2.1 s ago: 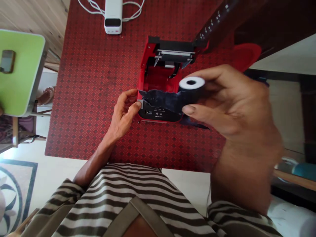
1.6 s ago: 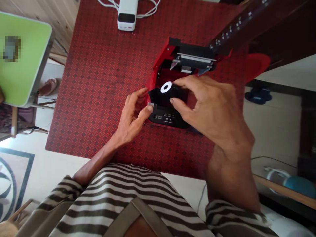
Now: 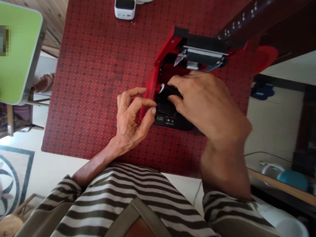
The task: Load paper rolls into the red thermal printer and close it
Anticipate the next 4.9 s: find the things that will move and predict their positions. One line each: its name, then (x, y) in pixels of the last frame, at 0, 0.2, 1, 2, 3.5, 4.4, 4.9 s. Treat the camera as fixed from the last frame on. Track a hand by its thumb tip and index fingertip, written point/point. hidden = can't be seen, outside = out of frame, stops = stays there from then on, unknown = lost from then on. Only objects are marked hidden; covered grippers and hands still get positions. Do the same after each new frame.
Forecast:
black lid of red thermal printer: (200, 50) (200, 50) (200, 50) (200, 50) (181, 84) (179, 84) (191, 71)
left hand: (154, 110)/(155, 107) (153, 110)/(155, 107) (155, 112)/(151, 96) (163, 38)/outside (167, 137)/(168, 103) (152, 105)/(149, 90) (149, 104)/(146, 89)
right hand: (163, 92)/(164, 97) (160, 91)/(164, 93) (168, 97)/(156, 99) (177, 114)/(167, 116) (168, 123)/(200, 89) (190, 125)/(218, 106) (184, 126)/(214, 107)

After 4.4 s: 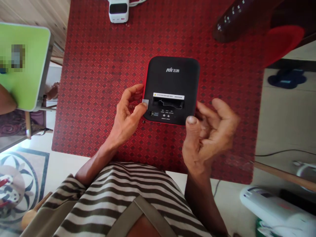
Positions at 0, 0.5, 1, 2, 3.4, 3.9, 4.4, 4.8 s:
black paper roll with white core: (163, 91) (163, 91) (163, 91) (162, 84) (225, 73) (198, 83) stops
black paper roll with white core: hidden hidden hidden hidden (195, 114) (195, 114) (193, 115) (205, 111)
black lid of red thermal printer: (172, 78) (183, 65) (187, 40) stops
right hand: (186, 119)/(212, 97) (180, 121)/(209, 98) (178, 92)/(160, 92) (165, 89)/(158, 86) (207, 77)/(212, 70) (186, 91)/(189, 80) (192, 119)/(183, 111) (193, 118)/(193, 110)

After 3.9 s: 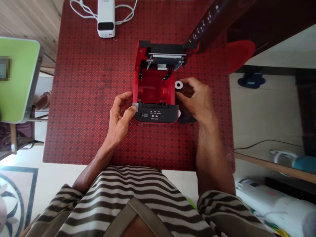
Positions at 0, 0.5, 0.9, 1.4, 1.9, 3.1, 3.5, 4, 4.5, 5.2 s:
black paper roll with white core: (180, 115) (179, 115) (187, 111) (154, 94) (153, 91) (151, 96) stops
black lid of red thermal printer: (164, 53) (164, 53) (164, 53) (164, 53) (164, 53) (164, 56) (166, 69) (159, 79) (157, 83) (156, 84)
left hand: (136, 105)/(133, 95) (136, 105)/(133, 96) (136, 105)/(132, 95) (137, 106)/(134, 96) (137, 106)/(134, 96) (149, 44)/(146, 42) (152, 72)/(151, 57) (144, 103)/(147, 92) (151, 127)/(143, 105) (138, 115)/(138, 89)
right hand: (171, 95)/(172, 85) (179, 119)/(170, 112) (179, 118)/(178, 111) (157, 95)/(152, 95) (152, 91)/(149, 93) (154, 102)/(152, 111) (155, 105)/(148, 110) (155, 110)/(146, 112) (155, 112)/(145, 111) (164, 113)/(174, 92)

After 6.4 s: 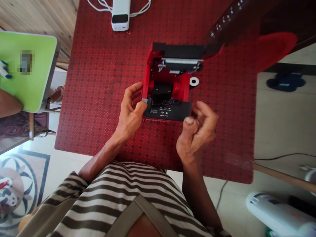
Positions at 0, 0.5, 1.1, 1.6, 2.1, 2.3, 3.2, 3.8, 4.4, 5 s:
black paper roll with white core: (194, 83) (194, 83) (194, 83) (194, 83) (194, 83) (194, 83) (194, 83) (201, 78) (190, 78) (158, 86)
black paper roll with white core: (162, 92) (162, 92) (163, 88) (170, 83) (221, 115) (202, 120) (183, 124) stops
right hand: (184, 119)/(191, 102) (176, 87)/(165, 87) (154, 93)/(156, 91) (168, 88)/(166, 82) (209, 119)/(226, 112) (191, 126)/(196, 117) (187, 100)/(204, 81) (189, 88)/(191, 80) (182, 92)/(184, 78) (156, 89)/(159, 93)

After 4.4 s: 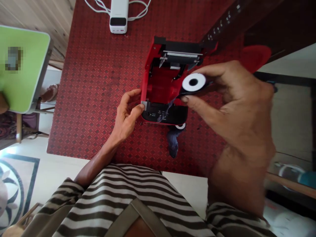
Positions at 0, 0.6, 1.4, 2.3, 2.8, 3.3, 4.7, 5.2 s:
black paper roll with white core: (193, 86) (158, 90) (160, 91) stops
black lid of red thermal printer: (180, 52) (180, 52) (180, 52) (180, 52) (180, 52) (180, 52) (168, 81) (166, 82)
left hand: (144, 104)/(142, 93) (144, 104)/(142, 94) (145, 105)/(142, 94) (150, 110)/(151, 95) (152, 106)/(151, 98) (155, 106)/(158, 106) (152, 97)/(140, 74) (146, 97)/(142, 80)
right hand: (180, 97)/(183, 85) (154, 93)/(156, 97) (152, 91)/(154, 93) (156, 101)/(150, 108) (160, 100)/(148, 99) (170, 98)/(158, 98) (179, 106)/(166, 103) (177, 111)/(166, 103)

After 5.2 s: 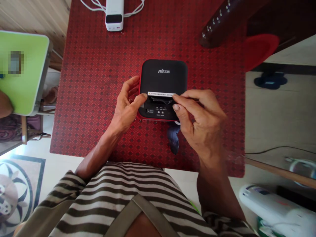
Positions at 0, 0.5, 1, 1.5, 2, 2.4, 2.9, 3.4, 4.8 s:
black paper roll with white core: (156, 89) (156, 89) (156, 89) (156, 89) (158, 85) (158, 85) (159, 86) (165, 88) (187, 89)
black lid of red thermal printer: (163, 78) (175, 45) stops
left hand: (144, 94)/(139, 77) (142, 101)/(140, 86) (143, 99)/(140, 84) (142, 100)/(139, 85) (143, 101)/(140, 89) (143, 101)/(140, 89) (144, 100)/(139, 89) (142, 100)/(140, 90) (141, 99)/(139, 88)
right hand: (175, 106)/(164, 99) (181, 105)/(183, 88) (183, 104)/(189, 87) (191, 96)/(189, 84) (154, 86)/(153, 87) (159, 87)/(154, 87) (152, 91)/(154, 88) (168, 96)/(162, 88) (176, 94)/(180, 88)

